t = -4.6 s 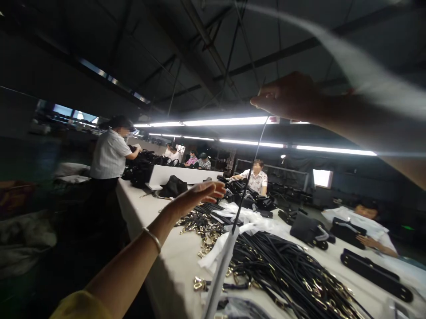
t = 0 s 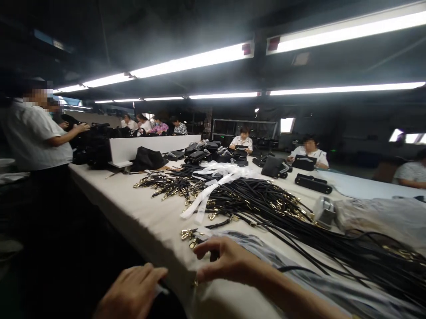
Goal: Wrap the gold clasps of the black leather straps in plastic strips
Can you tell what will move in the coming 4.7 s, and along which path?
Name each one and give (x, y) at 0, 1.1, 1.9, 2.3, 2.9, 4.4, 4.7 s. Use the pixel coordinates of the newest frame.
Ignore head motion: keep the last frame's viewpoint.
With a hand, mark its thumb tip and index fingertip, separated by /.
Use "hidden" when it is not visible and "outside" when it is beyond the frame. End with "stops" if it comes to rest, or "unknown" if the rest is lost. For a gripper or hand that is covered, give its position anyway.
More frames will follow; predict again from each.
black leather strap with gold clasps: (213, 258) (232, 243) (222, 258) (220, 256) (216, 274) (224, 290) (220, 286)
translucent plastic sleeve: (160, 290) (207, 263) (202, 285) (198, 295) (201, 291) (207, 290) (201, 279)
left hand: (167, 281)/(175, 271) (210, 262)/(205, 271) (198, 276)/(208, 298) (202, 274)/(210, 290) (203, 281)/(213, 293) (212, 289)/(202, 295) (219, 302)/(215, 303)
right hand: (198, 282)/(194, 256) (238, 245)/(228, 246) (226, 268)/(216, 269) (224, 263)/(215, 264) (220, 282)/(209, 280) unknown

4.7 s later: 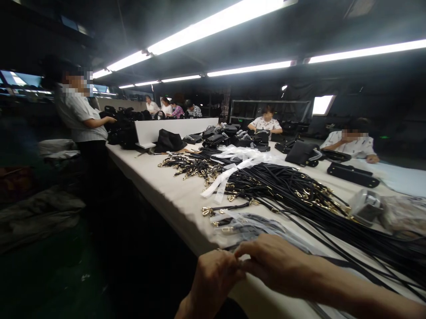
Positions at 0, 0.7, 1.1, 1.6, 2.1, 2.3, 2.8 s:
black leather strap with gold clasps: (244, 261) (248, 264) (254, 261) (264, 270) (259, 266) (259, 267) (262, 279)
translucent plastic sleeve: (224, 252) (235, 263) (234, 258) (234, 258) (234, 267) (232, 265) (250, 272)
left hand: (243, 274)/(238, 274) (234, 267)/(234, 265) (228, 261)/(231, 261) (228, 258)/(229, 261) (233, 264)/(229, 270) (233, 267)/(231, 269) (255, 284)/(254, 279)
right hand: (252, 265)/(244, 270) (258, 267)/(260, 276) (267, 266)/(278, 282) (286, 288)/(287, 298) (279, 272)/(278, 279) (277, 267)/(279, 276) (282, 282)/(286, 299)

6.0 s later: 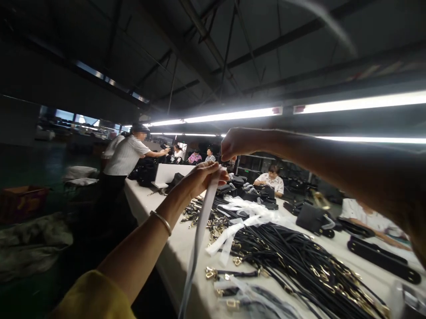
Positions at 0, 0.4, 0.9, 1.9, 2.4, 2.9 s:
black leather strap with gold clasps: (220, 165) (231, 186) (250, 180) outside outside hidden
translucent plastic sleeve: (198, 239) (191, 259) (236, 232) outside outside hidden
left hand: (223, 163)/(216, 168) (215, 193)/(206, 196) (258, 158)/(255, 157) outside (264, 299)/(263, 296) outside
right hand: (220, 158)/(224, 156) (269, 175)/(279, 180) (248, 141)/(249, 161) unknown

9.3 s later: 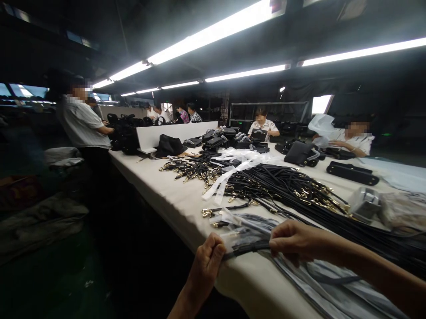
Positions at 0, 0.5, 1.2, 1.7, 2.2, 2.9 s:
black leather strap with gold clasps: (250, 248) (255, 257) (262, 258) (257, 260) (249, 269) (258, 259)
translucent plastic sleeve: (225, 254) (235, 262) (236, 281) (238, 286) (241, 273) (237, 260)
left hand: (224, 245)/(222, 257) (237, 247)/(240, 255) (243, 272)/(234, 257) (239, 257)/(234, 261) (240, 254)/(240, 248) (235, 250)/(232, 268)
right hand: (264, 244)/(273, 258) (275, 259)/(281, 269) (288, 253)/(299, 266) (283, 259)/(288, 271) (263, 278)/(262, 282) (269, 263)/(277, 278)

